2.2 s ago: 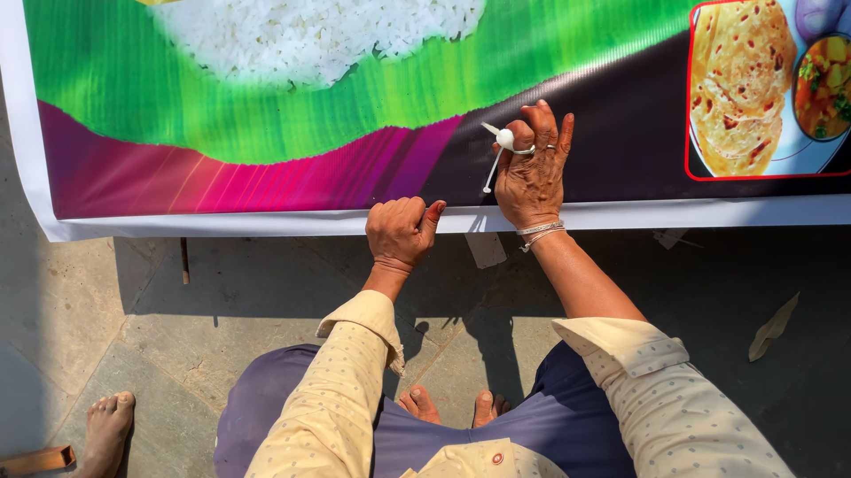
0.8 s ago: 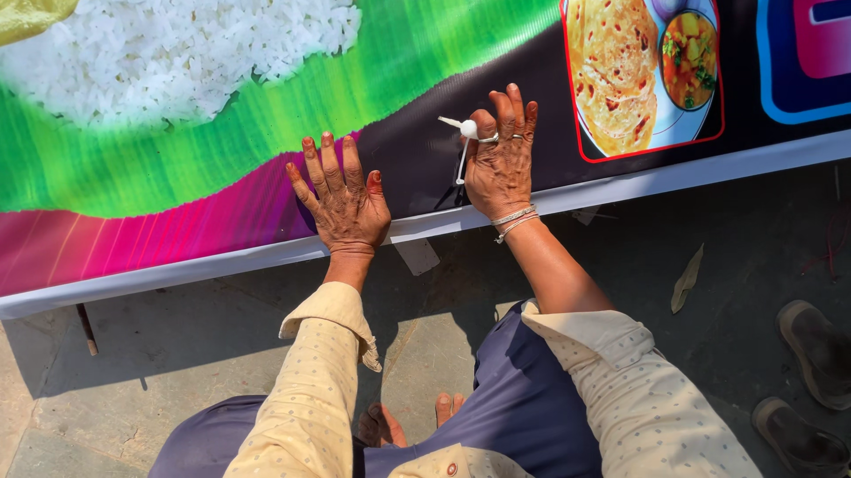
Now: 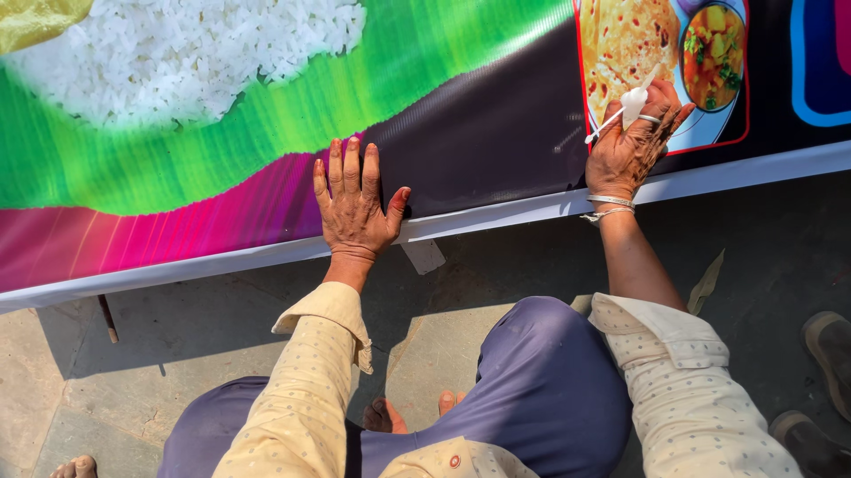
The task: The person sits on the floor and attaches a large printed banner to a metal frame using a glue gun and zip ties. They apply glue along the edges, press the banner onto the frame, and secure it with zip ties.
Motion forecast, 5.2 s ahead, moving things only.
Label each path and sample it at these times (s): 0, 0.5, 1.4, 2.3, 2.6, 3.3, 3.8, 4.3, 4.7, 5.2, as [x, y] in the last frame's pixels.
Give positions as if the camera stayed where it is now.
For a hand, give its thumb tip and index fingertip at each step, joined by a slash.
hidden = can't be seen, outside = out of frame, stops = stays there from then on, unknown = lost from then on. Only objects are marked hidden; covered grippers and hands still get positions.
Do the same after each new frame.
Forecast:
small white glue bottle: [633, 102] [640, 106] [626, 101] [599, 106] [533, 120] [392, 144] [389, 137] [366, 141] [322, 151] [313, 155]
large printed food banner: [392, 113] [392, 113] [392, 113] [392, 113] [392, 113] [392, 113] [392, 113] [392, 113] [392, 113] [198, 115]
left hand: [404, 185]/[367, 143] [398, 185]/[366, 145] [403, 185]/[378, 144] [398, 189]/[384, 150] [399, 189]/[384, 149] [394, 178]/[366, 141] [330, 261]/[293, 199] [331, 272]/[301, 207] [289, 301]/[276, 217] [61, 283]/[46, 263]
right hand: [615, 101]/[645, 85] [619, 104]/[659, 81] [609, 101]/[641, 80] [585, 105]/[608, 77] [517, 119]/[526, 108] [376, 136]/[377, 111] [384, 140]/[380, 112] [352, 135]/[362, 107] [310, 144]/[308, 115] [303, 146]/[297, 131]

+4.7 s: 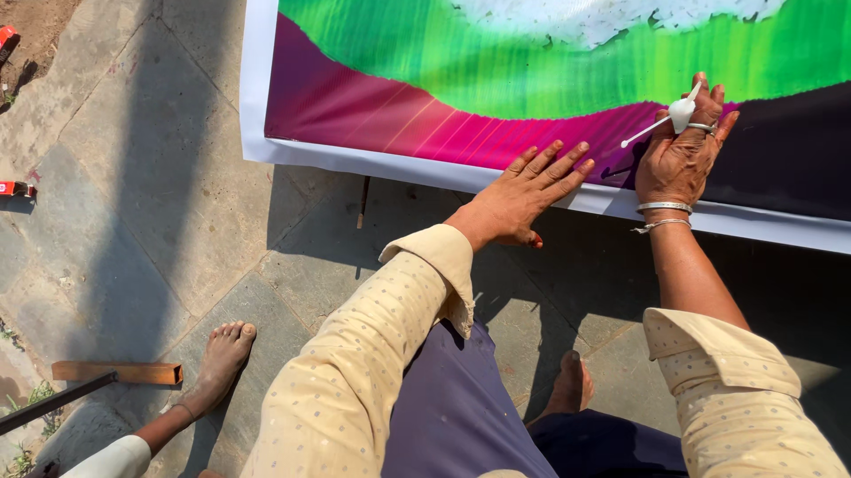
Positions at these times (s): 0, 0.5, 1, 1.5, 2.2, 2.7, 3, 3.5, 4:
small white glue bottle: [681, 113] [689, 111] [508, 129] [377, 153] [430, 157] [542, 186] [611, 206] [658, 239] hidden
large printed food banner: [572, 86] [572, 42] [557, 33] [536, 60] [556, 63] [582, 67] [590, 83] [611, 62] [615, 34]
left hand: [534, 253]/[587, 164] [361, 157]/[366, 133] [365, 119]/[361, 125] [373, 114]/[373, 122] [373, 112]/[373, 118] [364, 118]/[364, 120] [357, 118]/[359, 126] [350, 119]/[351, 130] [364, 153]/[345, 136]
right hand: [670, 102]/[695, 71] [680, 99]/[692, 81] [506, 137]/[503, 107] [371, 164]/[382, 143] [420, 163]/[433, 147] [531, 191]/[548, 177] [597, 211]/[618, 198] [656, 247]/[668, 234] [580, 413]/[570, 353]

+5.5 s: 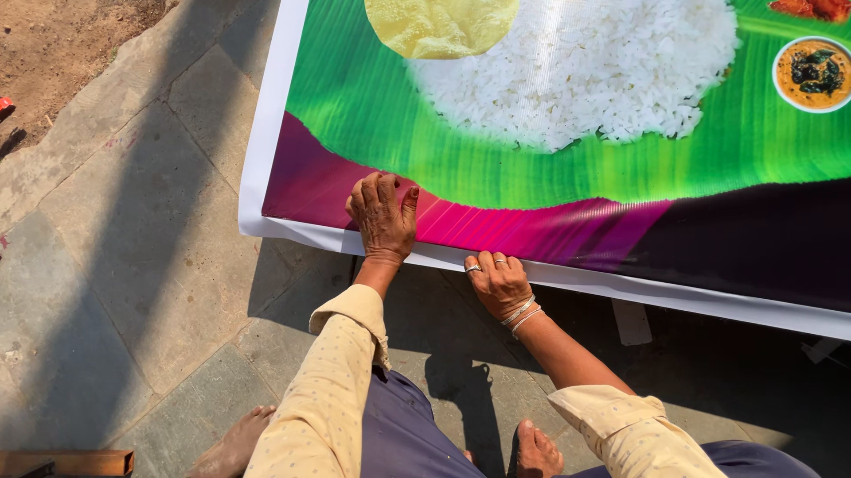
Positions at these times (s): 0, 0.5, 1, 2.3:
large printed food banner: [572, 146] [563, 115] stops
left hand: [422, 180]/[396, 177] [435, 195]/[416, 169] [439, 195]/[416, 164] [446, 194]/[416, 150]
right hand: [472, 255]/[477, 260] [478, 278]/[474, 259] [473, 275]/[445, 240] [471, 283]/[442, 241]

